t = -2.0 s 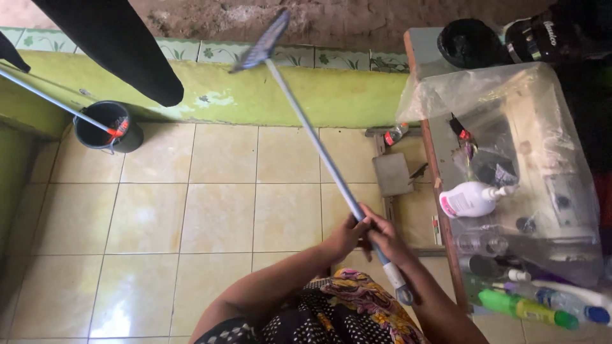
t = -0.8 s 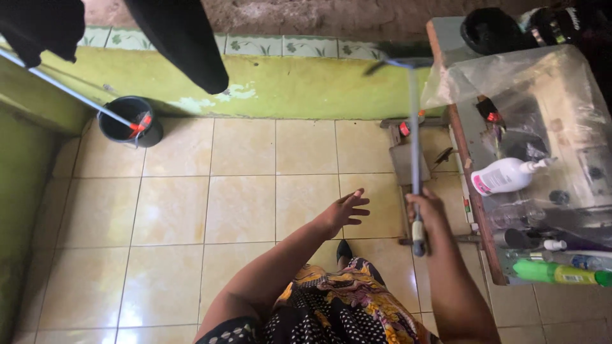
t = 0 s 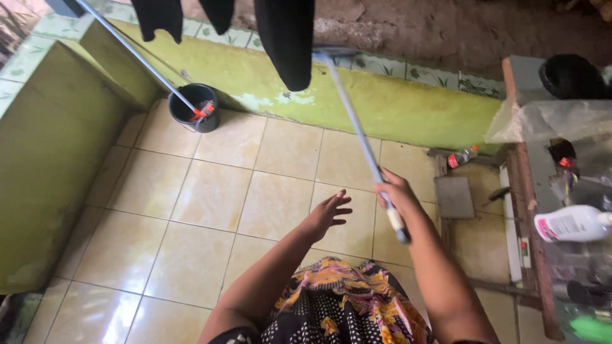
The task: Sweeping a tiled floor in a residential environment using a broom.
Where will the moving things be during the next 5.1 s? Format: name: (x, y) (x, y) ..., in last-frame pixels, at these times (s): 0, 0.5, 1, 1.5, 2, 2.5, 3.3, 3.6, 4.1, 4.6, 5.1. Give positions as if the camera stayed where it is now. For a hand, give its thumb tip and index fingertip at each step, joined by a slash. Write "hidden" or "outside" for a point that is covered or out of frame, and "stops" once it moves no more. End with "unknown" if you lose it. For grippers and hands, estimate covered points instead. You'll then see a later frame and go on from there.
blue-handled broom with black bristles: (359, 134) (377, 140) (230, 75) (294, 144) (331, 198) (287, 200) (332, 183) (368, 175) (350, 187) (361, 179) (310, 222)
left hand: (340, 193)/(345, 192) (324, 185)/(331, 185) (267, 160)/(273, 158) (301, 171)/(306, 172) (300, 213)/(305, 213) (297, 212)/(306, 214) (357, 192)/(363, 198) (374, 187)/(378, 190) (353, 199)/(359, 204) (380, 196)/(389, 195) (327, 234)/(332, 230)
right hand: (374, 187)/(374, 168) (366, 196)/(370, 182) (257, 115)/(254, 108) (326, 174)/(318, 160) (324, 228)/(326, 222) (330, 217)/(320, 212) (356, 208)/(352, 205) (408, 199)/(396, 191) (365, 212)/(365, 211) (380, 207)/(374, 204) (325, 240)/(327, 241)

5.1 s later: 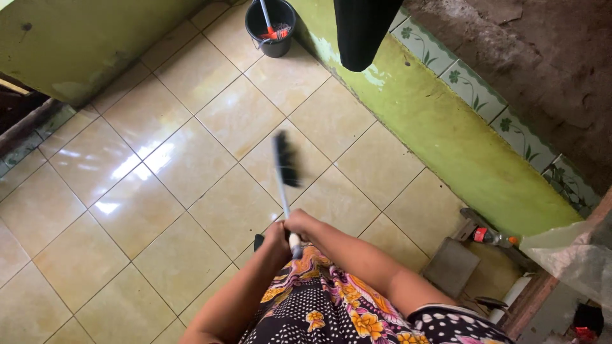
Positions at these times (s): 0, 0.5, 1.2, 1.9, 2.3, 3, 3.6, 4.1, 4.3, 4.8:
blue-handled broom with black bristles: (285, 201) (403, 213) (357, 179) (274, 190) (344, 167) (229, 167) (276, 126) (289, 92) (308, 72) (218, 98)
left hand: (293, 221)/(301, 221) (370, 230)/(380, 235) (352, 212)/(361, 213) (298, 207)/(309, 214) (320, 201)/(332, 202) (231, 179)/(247, 181) (249, 143)/(262, 147) (277, 105)/(289, 108) (264, 108)/(276, 110) (237, 126)/(248, 127)
right hand: (284, 226)/(287, 228) (395, 247)/(393, 242) (378, 210)/(374, 201) (302, 210)/(299, 211) (344, 198)/(348, 190) (244, 183)/(243, 182) (276, 151)/(277, 151) (310, 105)/(306, 100) (313, 98)/(315, 96) (254, 105)/(248, 100)

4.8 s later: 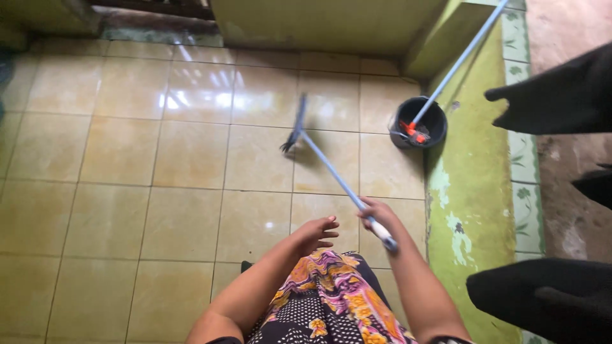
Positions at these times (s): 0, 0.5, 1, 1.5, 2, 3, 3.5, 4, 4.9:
blue-handled broom with black bristles: (338, 178) (335, 207) (229, 234) (239, 267) (203, 313) (207, 339) (277, 233) (252, 303) (358, 207)
left hand: (332, 218)/(337, 220) (309, 225)/(315, 226) (242, 247)/(266, 244) (263, 251)/(277, 245) (229, 306)/(246, 299) (237, 318)/(248, 306) (289, 253)/(299, 245) (285, 275)/(297, 268) (363, 220)/(371, 232)
right hand: (360, 214)/(357, 198) (327, 237)/(329, 233) (267, 263)/(257, 250) (286, 254)/(277, 254) (255, 312)/(244, 302) (249, 337)/(248, 336) (313, 221)/(306, 221) (296, 288)/(293, 286) (358, 235)/(355, 232)

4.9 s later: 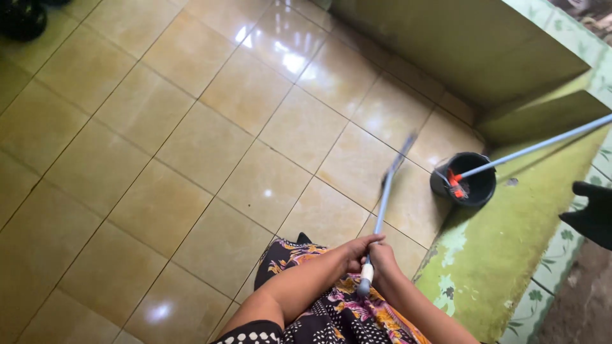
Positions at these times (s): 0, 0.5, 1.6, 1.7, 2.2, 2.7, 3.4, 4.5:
blue-handled broom with black bristles: (381, 218) (312, 175) (313, 150) (340, 171) (377, 159) (427, 170) (432, 72) (545, 115)
left hand: (379, 231)/(380, 246) (307, 188)/(316, 195) (319, 183)/(318, 193) (330, 193)/(331, 205) (359, 166)/(361, 176) (405, 169)/(405, 180) (420, 102)/(418, 105) (484, 95)/(488, 104)
right hand: (367, 242)/(365, 238) (302, 193)/(299, 196) (311, 189)/(315, 180) (327, 205)/(335, 195) (359, 175)/(359, 176) (404, 192)/(405, 189) (428, 100)/(428, 97) (514, 122)/(516, 125)

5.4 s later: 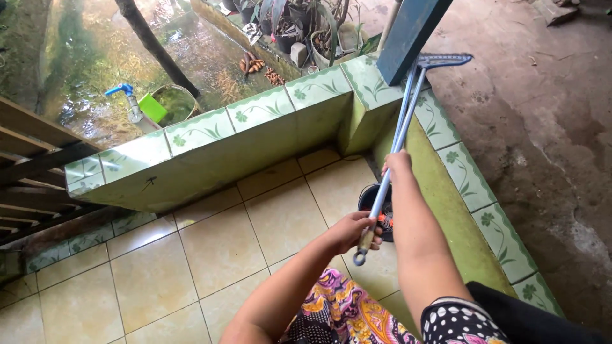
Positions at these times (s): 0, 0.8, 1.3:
blue-handled broom with black bristles: (396, 153) (297, 238) (323, 209)
left hand: (372, 216)/(379, 218) (256, 321)/(268, 312) (293, 298)/(309, 273)
right hand: (386, 159)/(389, 155) (292, 229)/(302, 223) (317, 199)/(320, 200)

